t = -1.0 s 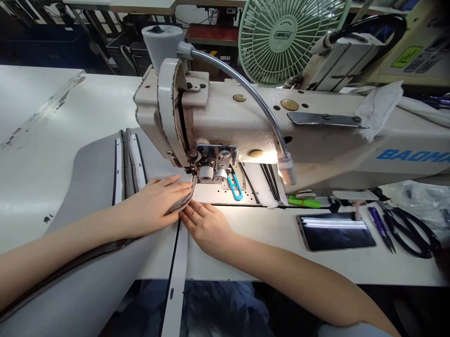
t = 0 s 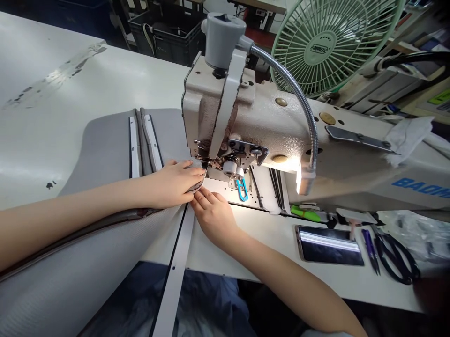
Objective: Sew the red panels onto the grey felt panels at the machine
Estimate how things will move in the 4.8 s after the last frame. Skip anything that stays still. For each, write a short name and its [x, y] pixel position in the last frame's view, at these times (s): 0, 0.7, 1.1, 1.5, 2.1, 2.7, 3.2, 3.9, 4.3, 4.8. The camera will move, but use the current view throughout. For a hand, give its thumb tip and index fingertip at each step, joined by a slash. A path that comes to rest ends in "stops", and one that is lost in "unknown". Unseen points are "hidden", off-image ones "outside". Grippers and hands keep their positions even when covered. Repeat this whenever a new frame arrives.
grey felt panel with red panel sewn on: [112, 215] [114, 213] [113, 167] [116, 173] [122, 169] [128, 171] [123, 172] [127, 169] [128, 162] [137, 152]
white plastic strip with black edge: [179, 257] [178, 255] [172, 265] [174, 257] [180, 237] [184, 233] [186, 231] [188, 231] [188, 220] [192, 210]
left hand: [193, 189]/[194, 190] [195, 187]/[198, 184] [184, 188]/[186, 194] [187, 191]/[195, 184] [197, 179]/[194, 184] [193, 185]/[194, 186] [185, 203]/[197, 189] [190, 199]/[199, 182] [192, 190]/[201, 182] [194, 190]/[198, 191]
right hand: [196, 206]/[189, 197] [198, 204]/[191, 195] [162, 230]/[154, 214] [182, 235]/[182, 208] [187, 212]/[190, 194] [187, 214]/[191, 196] [180, 250]/[190, 209] [194, 217]/[191, 211] [194, 216]/[191, 212] [196, 210]/[194, 210]

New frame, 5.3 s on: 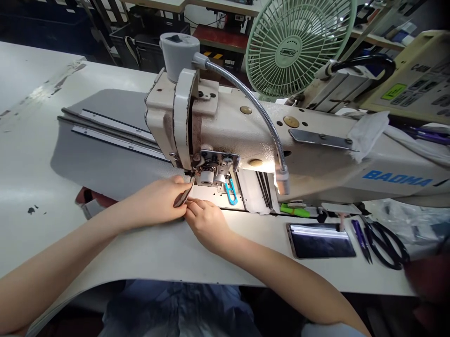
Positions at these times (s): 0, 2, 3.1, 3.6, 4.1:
grey felt panel with red panel sewn on: [120, 157] [131, 121] [71, 229] outside outside
white plastic strip with black edge: hidden hidden [160, 194] [139, 251] hidden
left hand: [183, 200]/[182, 203] [185, 186]/[190, 188] [65, 237]/[85, 207] outside outside
right hand: [186, 212]/[185, 214] [198, 195]/[186, 193] [177, 201]/[173, 192] [109, 204]/[135, 202] [108, 175]/[116, 195]

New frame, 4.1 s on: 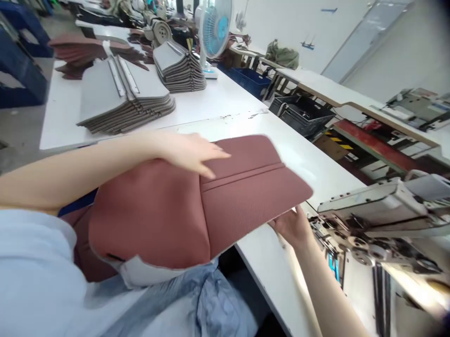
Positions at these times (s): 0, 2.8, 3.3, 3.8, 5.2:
red leather panel: hidden hidden hidden [273, 327] [248, 192]
left hand: [216, 176]/[226, 155] [233, 190]/[241, 195] [273, 250]/[280, 257] [264, 214]/[272, 254] [229, 225]/[239, 222]

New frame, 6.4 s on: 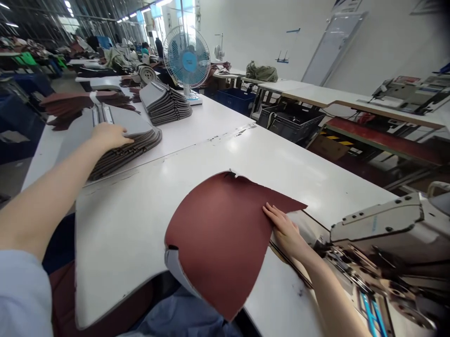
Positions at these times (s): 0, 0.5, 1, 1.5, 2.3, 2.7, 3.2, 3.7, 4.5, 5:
red leather panel: [221, 234] [240, 243] outside outside [257, 333] outside [261, 334] outside [269, 328] [261, 318]
grey felt panel with white strips: [98, 124] [228, 246] [281, 243] [305, 240] [300, 242] [297, 243] [299, 241] [306, 247] [326, 244] hidden
left hand: [142, 141]/[133, 139] [257, 182]/[271, 172] [291, 288]/[314, 279] [285, 279]/[320, 283] [283, 276]/[317, 282] [293, 282]/[315, 279] [298, 280]/[316, 279] [306, 281]/[305, 287] [279, 253]/[298, 257] unknown
right hand: [279, 226]/[263, 208] [262, 235]/[256, 219] [288, 327]/[273, 293] [291, 326]/[276, 293] [289, 326]/[274, 294] [295, 326]/[280, 295] [296, 323]/[282, 291] [297, 320]/[283, 289] outside/[298, 286] [307, 323]/[297, 280]

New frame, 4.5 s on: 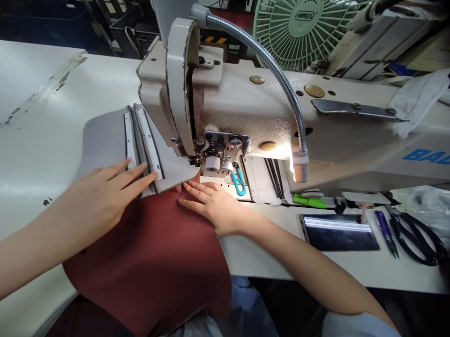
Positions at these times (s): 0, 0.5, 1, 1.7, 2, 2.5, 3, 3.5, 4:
red leather panel: [155, 257] [145, 259] [128, 255] [125, 248] [132, 243] [148, 238] [152, 231] stops
grey felt panel with white strips: [130, 159] hidden hidden [107, 150] [111, 148] [117, 152] [117, 153] [116, 147] [116, 148]
right hand: [204, 224]/[180, 200] [198, 216]/[181, 196] [188, 218]/[173, 194] [178, 224]/[167, 201] [171, 246]/[154, 219] [175, 228]/[162, 220] [169, 252]/[161, 235] [170, 251]/[164, 234] [168, 252]/[164, 234]

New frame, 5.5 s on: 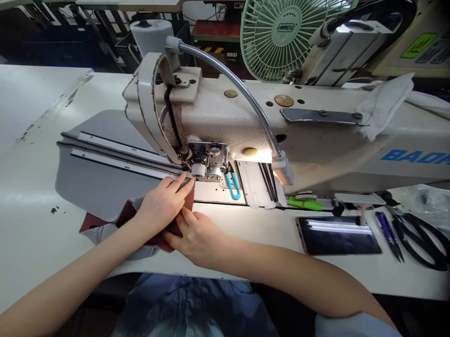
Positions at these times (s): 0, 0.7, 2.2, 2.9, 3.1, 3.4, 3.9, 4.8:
red leather panel: [151, 234] [150, 237] [132, 205] [122, 204] [125, 201] [128, 188] [133, 174] [136, 153]
grey felt panel with white strips: [116, 159] [115, 160] [116, 154] [101, 148] [95, 131] [101, 131] [109, 127] [116, 116]
left hand: [181, 194]/[190, 184] [182, 194]/[190, 181] [185, 184]/[185, 190] [169, 207]/[182, 200] [168, 209]/[184, 202] [169, 197]/[185, 192] [177, 185]/[185, 192] [181, 164]/[185, 170]
right hand: [178, 238]/[172, 231] [178, 236]/[171, 230] [180, 219]/[172, 216] [165, 249]/[163, 226] [168, 244]/[165, 222] [170, 230]/[168, 209] [169, 226]/[171, 202] [174, 200]/[178, 178]

